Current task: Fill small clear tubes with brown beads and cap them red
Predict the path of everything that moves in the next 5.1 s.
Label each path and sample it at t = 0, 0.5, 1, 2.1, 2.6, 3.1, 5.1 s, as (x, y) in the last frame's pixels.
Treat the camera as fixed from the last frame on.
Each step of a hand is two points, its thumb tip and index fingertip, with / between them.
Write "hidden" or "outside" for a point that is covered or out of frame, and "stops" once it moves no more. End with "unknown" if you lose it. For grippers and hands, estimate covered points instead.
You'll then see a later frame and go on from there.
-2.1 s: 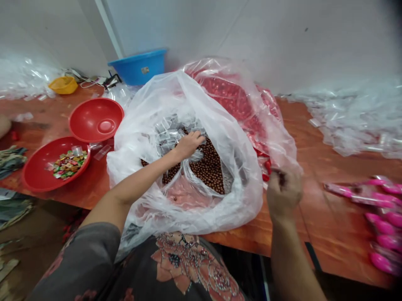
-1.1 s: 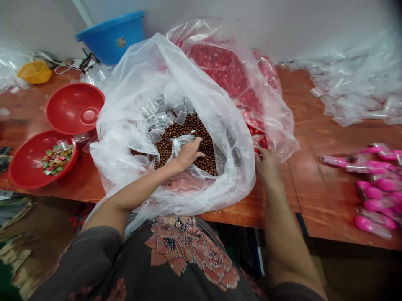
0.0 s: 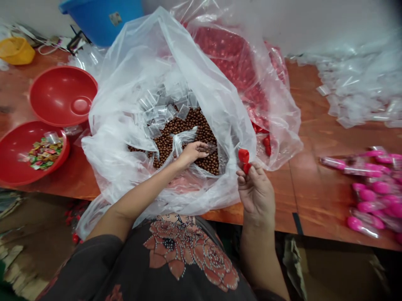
small clear tube: (206, 148) (202, 149) (199, 150) (201, 155) (201, 160) (195, 172) hidden
red plastic cap: (244, 160) (232, 155) (230, 163) (211, 149) (208, 153) (197, 163) hidden
left hand: (209, 155)/(209, 148) (203, 156)/(202, 145) (198, 154)/(199, 153) (203, 160)/(204, 154) (204, 164)/(202, 157) (193, 153)/(202, 152) (150, 131)/(154, 134)
right hand: (250, 167)/(250, 164) (231, 163)/(231, 158) (237, 156)/(232, 150) (215, 155)/(211, 143) (203, 168)/(208, 147) (190, 181)/(196, 158) unknown

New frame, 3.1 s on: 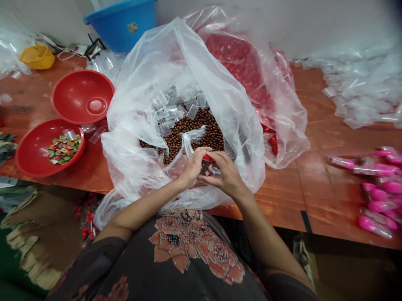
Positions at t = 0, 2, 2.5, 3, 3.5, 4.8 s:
small clear tube: hidden hidden (207, 148) (213, 142) (217, 140) (214, 152)
red plastic cap: hidden hidden hidden hidden (270, 135) (231, 146)
left hand: (204, 148)/(212, 148) (162, 129)/(165, 132) (208, 148)/(208, 149) (216, 147)/(216, 142) (221, 144)/(216, 137) (215, 160)/(216, 150)

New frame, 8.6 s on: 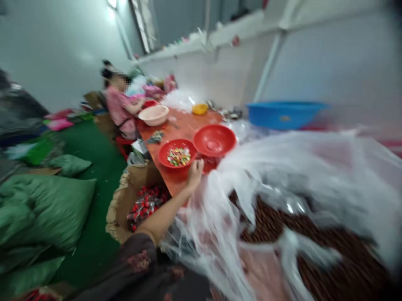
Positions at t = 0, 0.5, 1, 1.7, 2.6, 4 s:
small clear tube: hidden hidden (294, 199) (339, 272) (366, 292) (354, 298)
left hand: (205, 162)/(208, 166) (212, 164)/(212, 159) (289, 194)/(297, 196) (344, 271)/(354, 261) (362, 296)/(357, 294) outside/(352, 293)

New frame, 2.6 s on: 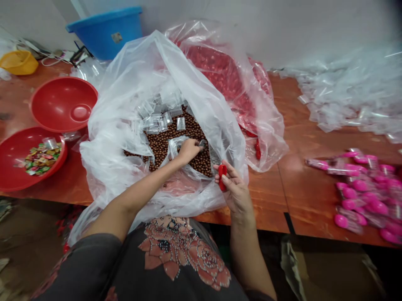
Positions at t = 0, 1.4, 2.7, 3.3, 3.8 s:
small clear tube: (202, 145) (199, 153) (196, 164) (190, 176) (188, 178)
red plastic cap: (222, 176) (219, 175) (204, 158) (192, 165) (197, 167)
left hand: (202, 148)/(202, 149) (200, 156)/(198, 151) (197, 171)/(200, 161) (188, 156)/(198, 156) (188, 157)/(201, 162)
right hand: (222, 175)/(224, 162) (222, 173)/(223, 164) (192, 174)/(200, 153) (185, 179)/(187, 161) (195, 175)/(202, 156)

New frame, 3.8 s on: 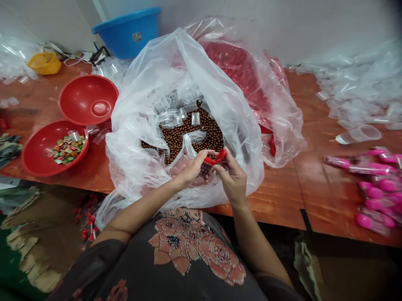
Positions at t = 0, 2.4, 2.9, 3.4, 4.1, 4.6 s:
small clear tube: hidden (205, 140) (217, 142) (216, 142) (212, 154) (213, 157)
red plastic cap: hidden (264, 131) (273, 163) (244, 161) (226, 151) (221, 152)
left hand: (207, 148)/(218, 153) (204, 143)/(204, 142) (222, 142)/(217, 145) (217, 144)/(214, 141) (213, 160)/(215, 152) (212, 161)/(216, 152)
right hand: (213, 165)/(220, 147) (263, 133)/(260, 130) (288, 165)/(286, 166) (242, 167)/(246, 159) (227, 155)/(225, 146) (225, 159)/(227, 145)

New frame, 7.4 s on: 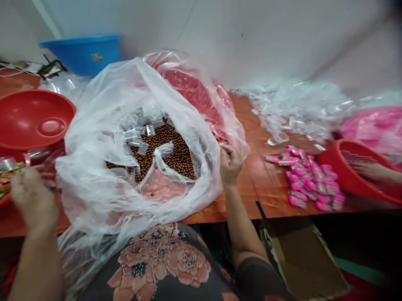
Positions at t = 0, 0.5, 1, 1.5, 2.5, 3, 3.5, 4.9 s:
small clear tube: hidden hidden hidden (178, 164) (182, 158) (179, 169) (178, 172) (171, 180)
red plastic cap: hidden (228, 146) (224, 143) (232, 154) (215, 174) (191, 161) (182, 167) (179, 172)
right hand: (220, 153)/(219, 147) (225, 153)/(225, 148) (221, 155)/(219, 152) (228, 154)/(229, 152) (212, 173)/(217, 170) (196, 162)/(195, 157) (186, 173)/(181, 162) (189, 167)/(190, 163)

